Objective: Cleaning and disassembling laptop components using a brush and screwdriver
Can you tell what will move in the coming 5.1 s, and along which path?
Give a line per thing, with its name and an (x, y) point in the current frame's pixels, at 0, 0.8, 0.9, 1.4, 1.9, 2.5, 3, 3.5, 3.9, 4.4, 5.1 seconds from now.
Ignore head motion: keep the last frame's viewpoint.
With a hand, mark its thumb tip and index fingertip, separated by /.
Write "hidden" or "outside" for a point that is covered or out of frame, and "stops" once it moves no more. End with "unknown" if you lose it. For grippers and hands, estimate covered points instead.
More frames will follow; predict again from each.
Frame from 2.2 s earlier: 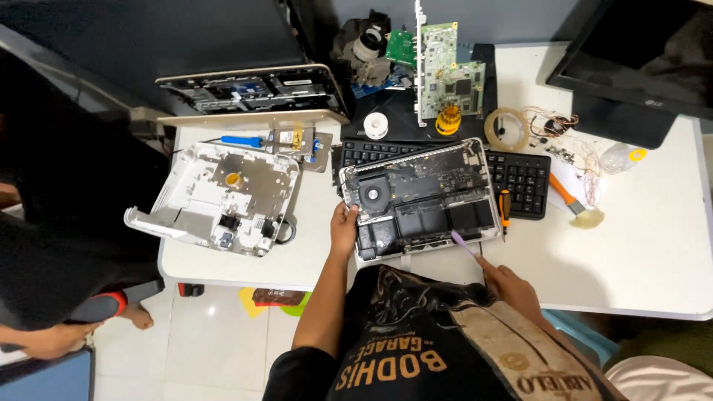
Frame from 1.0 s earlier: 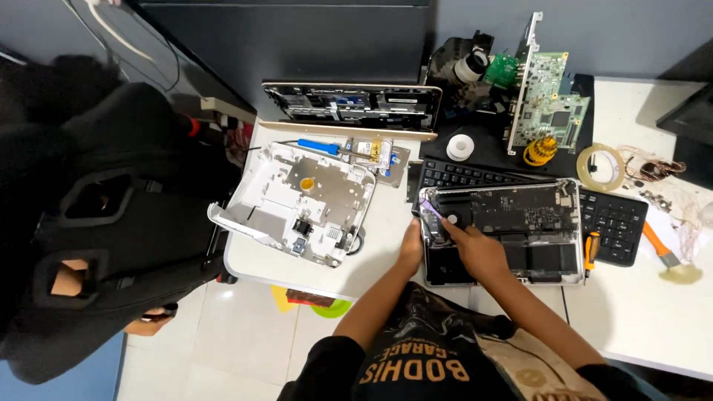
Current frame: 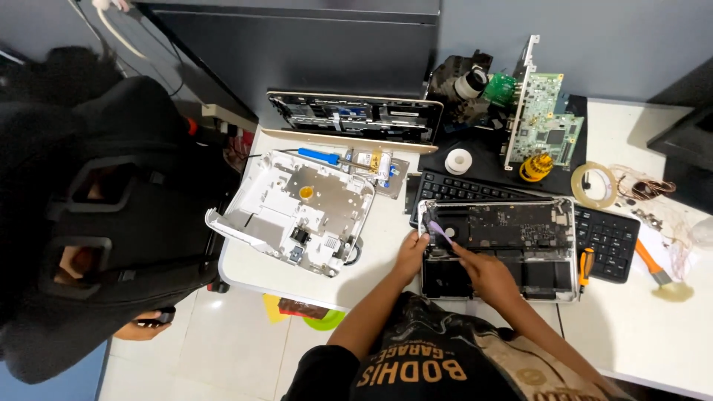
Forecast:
purple toothbrush: (446, 237) (436, 221) (441, 226) (453, 239) (467, 254) (457, 239) (473, 228) (470, 228) (571, 231) (574, 229) (582, 242)
left hand: (427, 232)/(429, 238) (437, 244)/(430, 234) (438, 246)/(430, 235) (435, 227)/(432, 233) (442, 223)/(430, 233) (440, 224)/(430, 233) (439, 227)/(430, 233) stops
right hand: (463, 262)/(453, 245) (460, 244)/(444, 228) (464, 249)/(449, 233) (470, 265)/(461, 248) (485, 279)/(476, 263) (477, 267)/(464, 248) (487, 255)/(479, 237) (487, 253)/(475, 237) (573, 264)/(570, 243) (578, 260)/(574, 239) (587, 277)/(583, 253)

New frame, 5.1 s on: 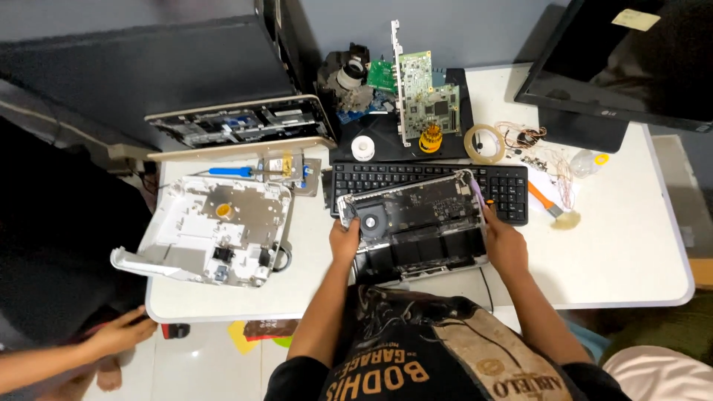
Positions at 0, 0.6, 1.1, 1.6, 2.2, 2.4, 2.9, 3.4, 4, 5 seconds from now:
purple toothbrush: (480, 197) (483, 221) (486, 237) (478, 216) (461, 191) stops
left hand: (356, 218)/(351, 224) (356, 218)/(351, 224) (355, 217)/(352, 225) (355, 223)/(352, 220) (354, 222)/(349, 225) (354, 222)/(351, 223) (338, 216)/(345, 220) (361, 215)/(352, 224) (356, 224)/(338, 226) (352, 225)/(350, 222)
right hand: (491, 228)/(484, 207) (494, 249)/(489, 232) (496, 267)/(493, 248) (487, 242)/(485, 225) (469, 217)/(467, 200) stops

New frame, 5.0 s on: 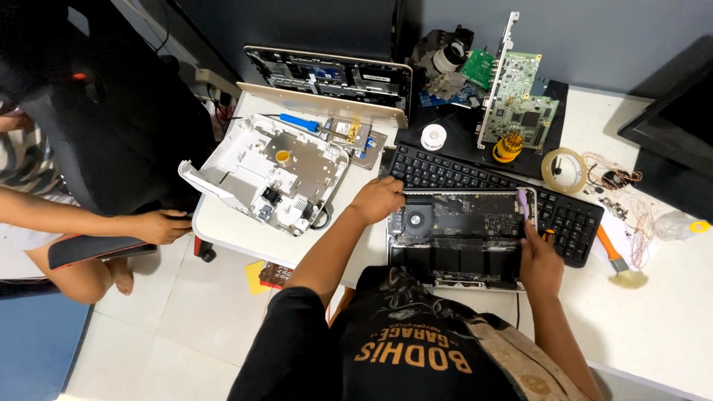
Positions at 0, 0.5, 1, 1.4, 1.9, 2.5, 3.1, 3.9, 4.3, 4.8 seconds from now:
left hand: (400, 209)/(398, 206) (401, 205)/(401, 203) (397, 206)/(397, 204) (394, 200)/(394, 197) (398, 205)/(394, 204) (395, 199)/(400, 203) (392, 202)/(387, 204) (391, 201)/(389, 201) (389, 202)/(387, 199) (383, 203)/(387, 202)

